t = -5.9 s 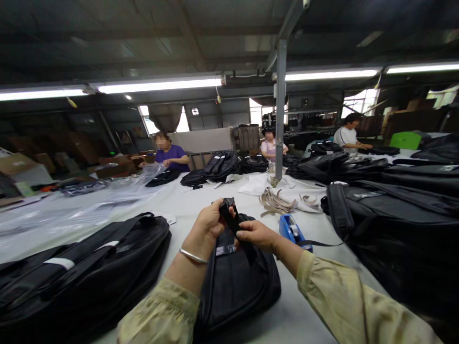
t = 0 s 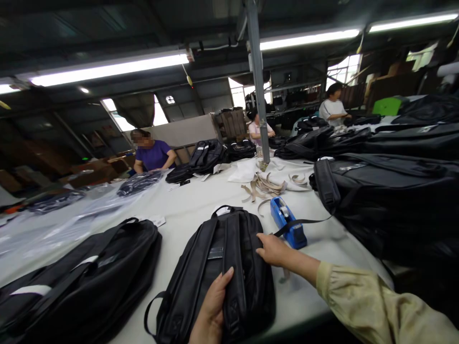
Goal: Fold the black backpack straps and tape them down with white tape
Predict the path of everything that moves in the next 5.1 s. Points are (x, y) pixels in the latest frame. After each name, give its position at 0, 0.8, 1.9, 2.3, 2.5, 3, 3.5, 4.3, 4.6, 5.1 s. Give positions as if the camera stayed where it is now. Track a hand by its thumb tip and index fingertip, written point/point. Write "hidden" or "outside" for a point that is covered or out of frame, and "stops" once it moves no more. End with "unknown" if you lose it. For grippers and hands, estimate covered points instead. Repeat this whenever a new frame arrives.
black backpack: (222, 272) (219, 271) (220, 272) (220, 276) (221, 277) (223, 278) (223, 278) (224, 281) stops
white paper strip: (284, 270) (279, 256) (260, 270) (263, 262) (261, 261) (242, 264) (226, 267) (231, 272) (232, 270) (227, 275)
left hand: (236, 270)/(239, 270) (231, 268)/(235, 270) (234, 267)/(243, 272) (233, 269)/(235, 268) (234, 268)/(235, 270) (233, 269)/(235, 271) (229, 269)/(236, 267) (231, 271)/(233, 274) (229, 270)/(230, 286) (227, 270)/(231, 280)
right hand: (259, 250)/(257, 235) (269, 246)/(263, 247) (239, 264)/(237, 262) (248, 268)/(243, 264) (259, 262)/(256, 265) (246, 262)/(242, 258) (219, 252)/(226, 256) (217, 281)/(202, 271) (221, 277)/(219, 270) (218, 277)/(223, 276)

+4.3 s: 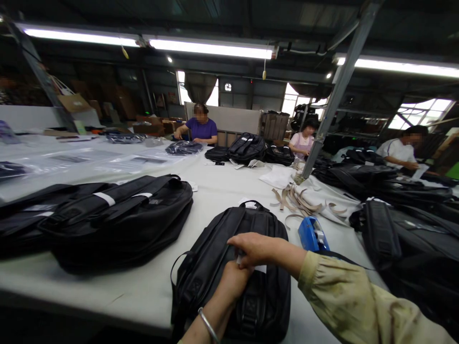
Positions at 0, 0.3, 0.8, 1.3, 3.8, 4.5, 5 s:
left hand: (254, 266)/(255, 269) (252, 264)/(250, 279) (251, 263)/(251, 275) (253, 259)/(253, 270) unknown
right hand: (242, 269)/(229, 251) (242, 266)/(242, 258) (242, 265)/(246, 267) (254, 267)/(249, 264) (334, 273)/(334, 275) (260, 269)/(261, 273) (255, 269)/(263, 273)

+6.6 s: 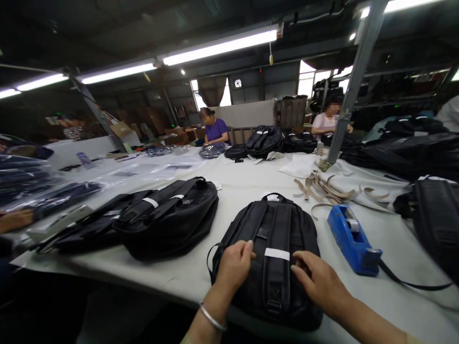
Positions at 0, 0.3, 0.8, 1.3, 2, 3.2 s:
black backpack: (267, 258) (270, 253) (289, 245) (291, 243) (282, 254) (278, 246)
left hand: (251, 245)/(250, 258) (229, 264)/(221, 255) (271, 275)/(257, 275) (260, 262)/(253, 267) (248, 176)/(255, 176) (255, 181)/(259, 181)
right hand: (294, 271)/(293, 268) (310, 307)/(297, 296) (348, 266)/(331, 256) (269, 261)/(278, 264) (259, 208)/(259, 214) (277, 199)/(274, 201)

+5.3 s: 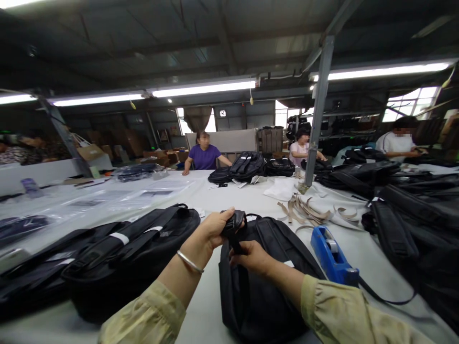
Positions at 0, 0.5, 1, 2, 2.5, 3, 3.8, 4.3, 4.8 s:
black backpack: (267, 275) (268, 276) (268, 274) hidden hidden (269, 291) (272, 289) (270, 289) (269, 291)
white paper strip: (298, 229) (298, 229) (298, 229) (298, 229) (286, 241) (263, 264) (251, 343) (252, 333) (280, 324)
left hand: (233, 213)/(236, 218) (237, 291)/(235, 304) (243, 279)/(246, 283) unknown
right hand: (230, 261)/(230, 255) (246, 270)/(241, 244) (246, 277)/(243, 275) unknown

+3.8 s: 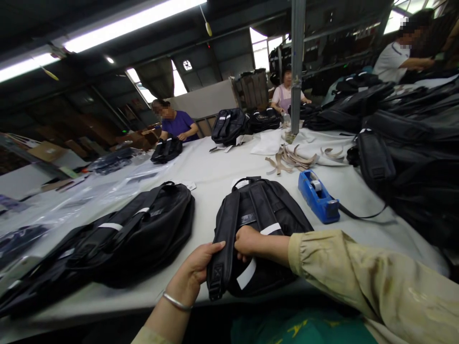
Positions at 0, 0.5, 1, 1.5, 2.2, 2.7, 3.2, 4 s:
white paper strip: (247, 274) (246, 268) (268, 257) (241, 249) (228, 242) (225, 245) (231, 249) (226, 246)
right hand: (229, 249)/(231, 254) (230, 246)/(237, 247) (238, 251)/(242, 249) (242, 247)/(242, 251) (230, 236)/(225, 235) (216, 241)/(207, 238) (219, 248)/(219, 248) (227, 249)/(224, 245)

